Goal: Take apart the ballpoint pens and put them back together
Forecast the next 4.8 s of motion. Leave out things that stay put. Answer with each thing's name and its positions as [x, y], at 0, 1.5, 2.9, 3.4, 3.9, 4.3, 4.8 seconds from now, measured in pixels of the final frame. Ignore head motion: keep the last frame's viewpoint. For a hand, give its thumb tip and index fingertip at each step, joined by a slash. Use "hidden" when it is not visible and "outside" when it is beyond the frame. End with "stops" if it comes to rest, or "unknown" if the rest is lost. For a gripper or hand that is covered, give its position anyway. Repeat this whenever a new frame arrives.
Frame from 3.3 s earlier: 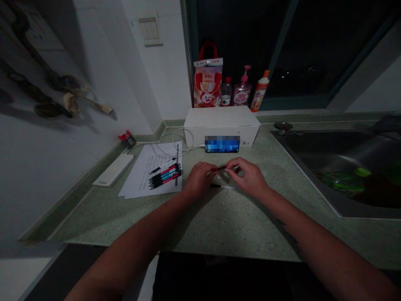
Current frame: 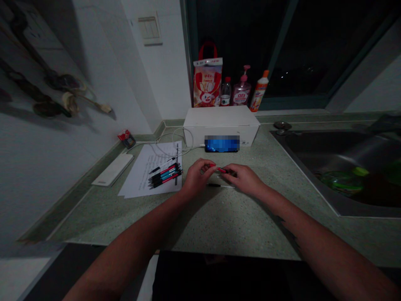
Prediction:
thin white ink refill: [226, 186] [226, 186] [224, 185] [221, 175] [223, 174] [221, 176] [223, 180]
left hand: [215, 167]/[214, 166] [211, 167]/[211, 165] [217, 187]/[218, 185] [213, 178]/[215, 176] [214, 184]/[214, 185] [213, 175]/[214, 175] [210, 176]/[211, 176]
right hand: [223, 175]/[221, 173] [228, 170]/[227, 170] [225, 180]/[225, 183] [229, 175]/[227, 177] [231, 174]/[229, 175] [228, 176]/[226, 177] [233, 180]/[230, 181]

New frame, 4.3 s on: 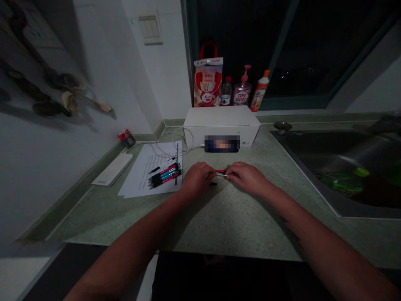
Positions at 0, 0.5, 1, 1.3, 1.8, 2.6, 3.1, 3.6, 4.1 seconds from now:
left hand: [213, 175]/[214, 175] [210, 176]/[211, 176] [209, 185]/[207, 183] [210, 185]/[209, 183] [213, 176]/[216, 175] [213, 172]/[216, 174] [213, 172]/[216, 173] [214, 174]/[216, 175] [209, 172]/[211, 173]
right hand: [228, 176]/[226, 177] [233, 180]/[230, 181] [232, 182]/[230, 182] [229, 180]/[229, 181] [224, 176]/[223, 176] [221, 176]/[219, 173] [222, 174]/[220, 174] [223, 177]/[221, 173] [225, 178]/[222, 176]

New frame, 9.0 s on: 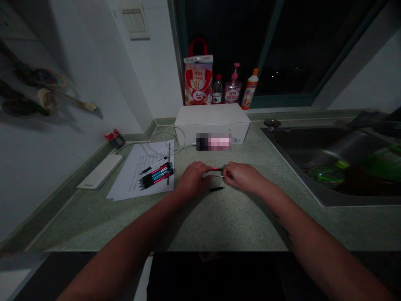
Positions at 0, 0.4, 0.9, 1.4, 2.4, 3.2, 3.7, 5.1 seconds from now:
red pen barrel with black clip: [216, 168] [215, 168] [211, 166] [213, 166] [221, 159] [218, 162] [221, 161] [222, 161]
black pen grip section: [216, 189] [216, 189] [216, 189] [216, 189] [217, 189] [201, 166] [212, 186] [212, 185]
thin white ink refill: [217, 176] [223, 177] [223, 177] [223, 177] [223, 177] [223, 177] [223, 177] [207, 162]
left hand: [210, 177]/[214, 171] [207, 174]/[209, 174] [199, 167]/[201, 167] [198, 166]/[200, 167] [214, 187]/[214, 181] [202, 169]/[206, 166] [216, 187]/[218, 184] [196, 162]/[198, 165]
right hand: [227, 177]/[226, 178] [224, 172]/[223, 170] [218, 167]/[216, 167] [220, 167]/[219, 166] [222, 164]/[219, 161] [224, 164]/[221, 163] [226, 163]/[224, 162] [228, 163]/[225, 162]

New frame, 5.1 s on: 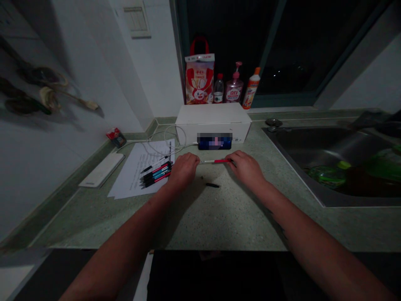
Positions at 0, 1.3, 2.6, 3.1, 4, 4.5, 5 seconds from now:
black pen grip section: [212, 185] [212, 185] [200, 164] [202, 167] [202, 167] [204, 165] [205, 165]
thin white ink refill: [207, 161] [223, 148] [211, 163] hidden hidden hidden hidden
left hand: [197, 162]/[198, 164] [207, 170]/[206, 158] [203, 166]/[206, 163] [205, 169]/[209, 166] [207, 170]/[209, 167] [207, 166]/[206, 164] [204, 165]/[203, 163]
right hand: [229, 162]/[225, 161] [225, 161]/[223, 159] [226, 164]/[222, 164] [220, 166]/[214, 166] [217, 169]/[216, 168] [219, 164]/[219, 169] [219, 164]/[219, 168]

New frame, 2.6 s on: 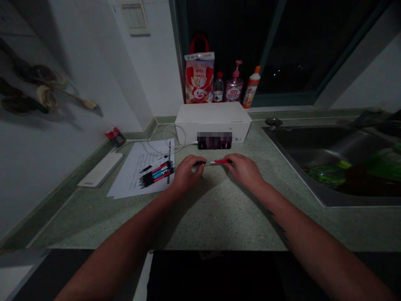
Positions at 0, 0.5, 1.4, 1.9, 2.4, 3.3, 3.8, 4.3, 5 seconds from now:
black pen grip section: [200, 163] [202, 166] [202, 166] [204, 164] [205, 165] [206, 164] [213, 156] [210, 159] [208, 163]
small pen tip cone: [202, 176] [202, 176] [202, 176] [202, 176] [202, 176] [202, 176] [201, 169] [201, 162] hidden
left hand: [202, 166]/[206, 163] [205, 169]/[209, 166] [207, 170]/[209, 167] [207, 166]/[205, 163] [204, 165]/[203, 163] [204, 163]/[203, 163] [206, 176]/[203, 172] [200, 164]/[200, 161] [203, 165]/[203, 163]
right hand: [226, 164]/[222, 163] [220, 166]/[214, 166] [217, 169]/[216, 168] [219, 163]/[219, 168] [219, 164]/[219, 168] [219, 163]/[219, 167] [226, 158]/[226, 160] [224, 161]/[225, 160] [221, 162]/[220, 164]

